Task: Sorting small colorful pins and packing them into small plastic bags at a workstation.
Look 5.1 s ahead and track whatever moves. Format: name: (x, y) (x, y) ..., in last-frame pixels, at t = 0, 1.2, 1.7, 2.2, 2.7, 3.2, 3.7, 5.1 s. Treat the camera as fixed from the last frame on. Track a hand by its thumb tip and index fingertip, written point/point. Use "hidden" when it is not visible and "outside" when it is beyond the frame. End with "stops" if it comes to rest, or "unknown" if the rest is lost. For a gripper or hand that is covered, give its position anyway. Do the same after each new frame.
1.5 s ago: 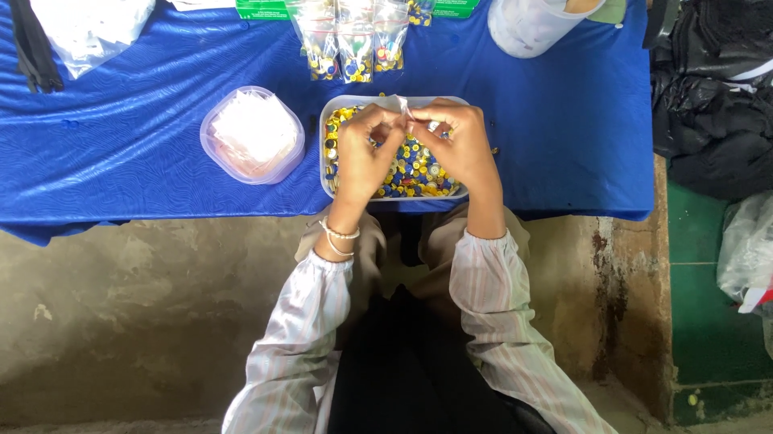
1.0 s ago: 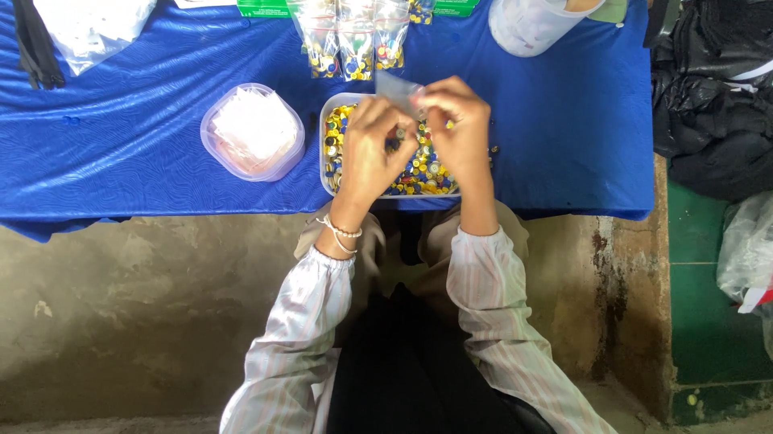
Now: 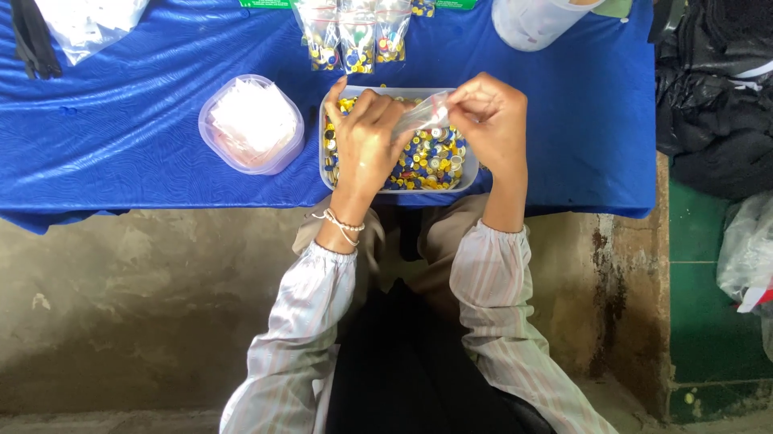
small clear zip bag: (422, 113) (408, 110) (371, 87) (382, 98) (401, 124) (400, 127) (387, 98) (399, 131)
left hand: (423, 114)/(407, 114) (415, 114)/(406, 96) (397, 96)/(361, 59) (408, 110)/(380, 73) (414, 141)/(406, 107) (416, 142)/(402, 115) (408, 110)/(383, 82) (408, 150)/(403, 116)
right hand: (444, 106)/(444, 105) (413, 119)/(419, 112) (378, 177)/(392, 175) (402, 145)/(399, 143) (416, 121)/(420, 114) (407, 109)/(419, 108) (409, 140)/(416, 140) (410, 134)/(417, 116)

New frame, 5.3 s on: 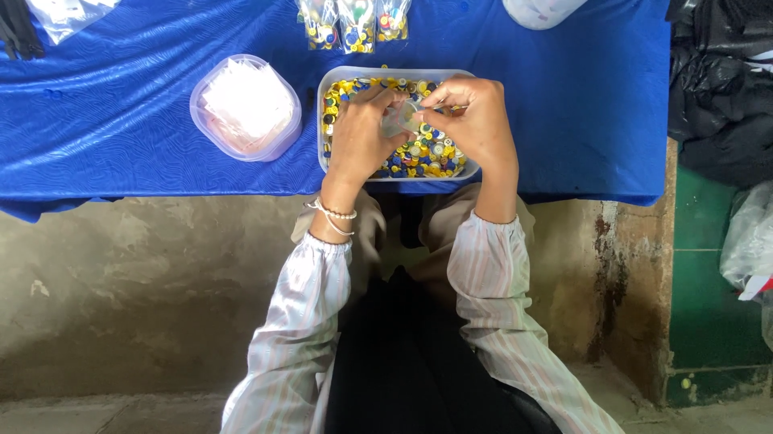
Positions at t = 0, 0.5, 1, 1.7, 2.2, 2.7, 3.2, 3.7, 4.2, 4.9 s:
small clear zip bag: (400, 117) (399, 118) (400, 121) (402, 117) (378, 70) (377, 71) (402, 111) stops
blue round pin: hidden hidden hidden hidden hidden (406, 128) (443, 94) (435, 99) (430, 101) (425, 103)
left hand: (413, 138)/(405, 101) (413, 137)/(405, 104) (414, 137)/(405, 111) (413, 134)/(402, 109) (398, 82)/(372, 49) (397, 82)/(370, 49) (414, 127)/(404, 95) stops
right hand: (412, 113)/(419, 104) (411, 118)/(416, 97) (406, 104)/(412, 99) (416, 91)/(409, 85) (403, 144)/(416, 142) (403, 130)/(404, 131) (437, 100)/(437, 91) (429, 104)/(429, 94) (422, 107)/(429, 97) (420, 107)/(428, 97)

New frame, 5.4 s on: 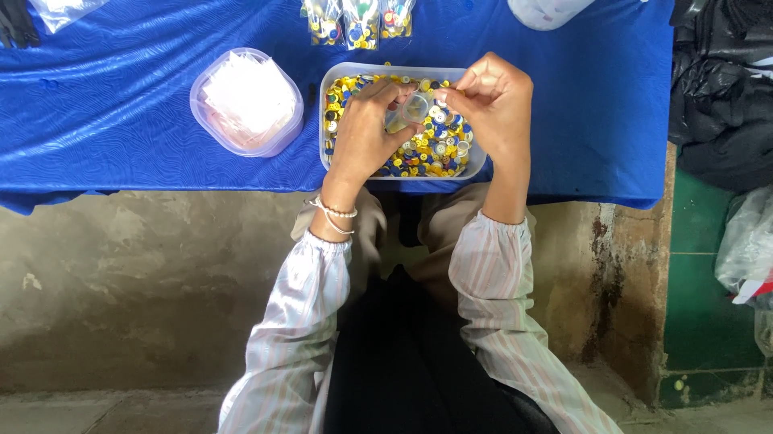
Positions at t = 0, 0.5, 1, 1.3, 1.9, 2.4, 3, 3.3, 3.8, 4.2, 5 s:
small clear zip bag: (407, 112) (409, 113) (407, 91) (418, 72) (400, 84) (377, 75) (370, 71) (375, 74) (403, 102) (404, 106) (381, 73)
left hand: (422, 127)/(415, 92) (423, 129)/(415, 94) (426, 104)/(409, 75) (425, 92)/(401, 62) (422, 92)/(388, 41) (396, 74)/(381, 48) (402, 79)/(360, 34) (406, 83)/(364, 35) (423, 120)/(409, 68) (424, 124)/(409, 72) (407, 81)/(373, 36)
right hand: (432, 91)/(456, 92) (422, 94)/(437, 95) (433, 99)/(432, 70) (411, 109)/(409, 96) (408, 105)/(418, 121) (390, 103)/(408, 112) (373, 142)/(383, 141) (395, 136)/(396, 142) (440, 80)/(447, 74) (434, 84)/(436, 69) (407, 128)/(407, 137)

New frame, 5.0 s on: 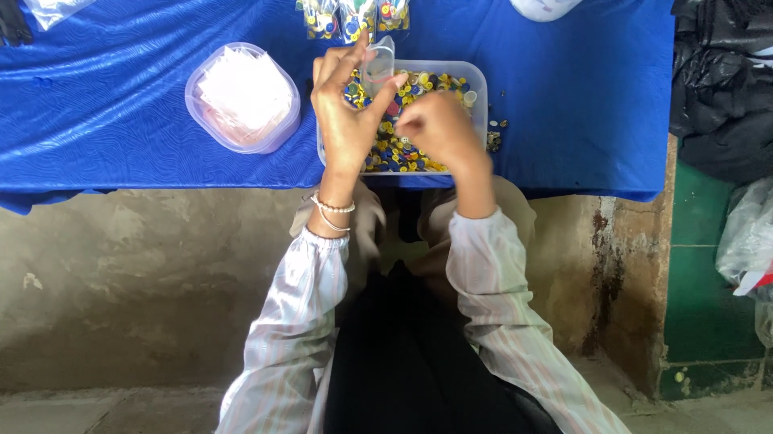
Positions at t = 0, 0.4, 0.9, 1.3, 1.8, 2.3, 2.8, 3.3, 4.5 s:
small clear zip bag: (376, 68) (376, 69) (376, 71) (395, 98) (405, 113) (407, 111) (406, 110) (377, 73) (377, 68)
pale cream round pin: hidden hidden hidden (432, 108) (439, 98) (432, 94) (434, 82) hidden hidden
left hand: (402, 75)/(367, 30) (401, 74)/(364, 30) (401, 76)/(365, 31) (420, 109)/(402, 65) (426, 131)/(418, 81) (428, 133)/(417, 81) (427, 129)/(416, 79) (373, 66)/(355, 34) (397, 80)/(376, 50)
right hand: (403, 123)/(403, 133) (369, 135)/(377, 130) (390, 144)/(400, 143) (438, 110)/(432, 105) (436, 97)/(435, 89) (422, 93)/(436, 90) (431, 77)/(434, 76) (402, 133)/(403, 144) (437, 88)/(439, 76)

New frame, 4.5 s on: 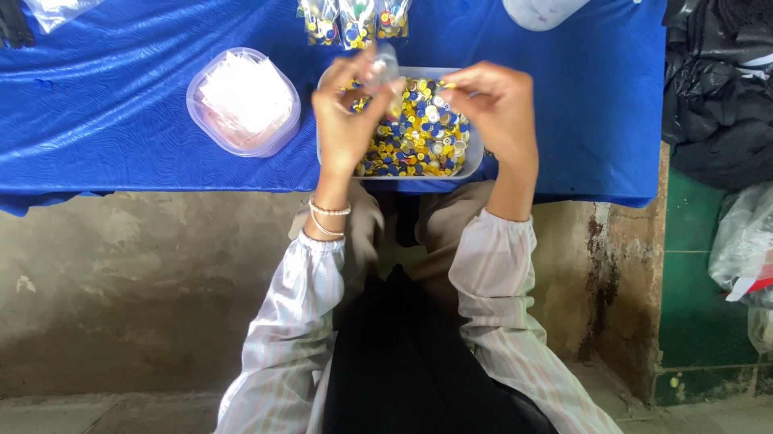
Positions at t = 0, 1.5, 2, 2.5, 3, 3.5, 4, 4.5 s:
small clear zip bag: (379, 72) (410, 110) (394, 82) (436, 64) (413, 74) (365, 72) (358, 69) (379, 78)
yellow round pin: (448, 84) (424, 86) hidden hidden hidden hidden hidden hidden
left hand: (398, 84)/(378, 55) (426, 121)/(418, 80) (408, 89)/(389, 48) (424, 104)/(425, 86) (430, 98)/(386, 35) (381, 78)/(361, 39) (372, 76)/(339, 28) (389, 89)/(373, 39)
right hand: (437, 93)/(439, 80) (418, 88)/(428, 81) (394, 136)/(398, 103) (437, 77)/(431, 77) (420, 80)/(418, 79) (412, 91)/(405, 87) (384, 148)/(398, 145) (411, 92)/(414, 84)

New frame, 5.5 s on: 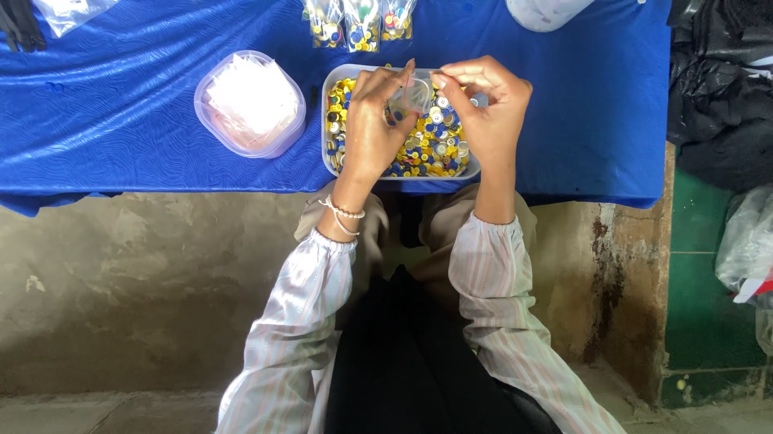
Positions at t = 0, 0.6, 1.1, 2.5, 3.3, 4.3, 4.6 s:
small clear zip bag: (408, 99) (416, 88) (429, 75) outside outside stops
small clear zip bag: hidden hidden hidden hidden (369, 89) (428, 85) (419, 91)
left hand: (414, 108)/(412, 61) (434, 106)/(411, 54) (427, 101)/(426, 99) (253, 103)/(234, 78) (341, 66)/(344, 56) (416, 88)/(426, 92) (407, 90)/(405, 102)
right hand: (434, 75)/(441, 71) (427, 85)/(436, 62) (439, 82)/(460, 38) outside (420, 79)/(414, 41) (414, 99)/(418, 96) (433, 84)/(431, 82)

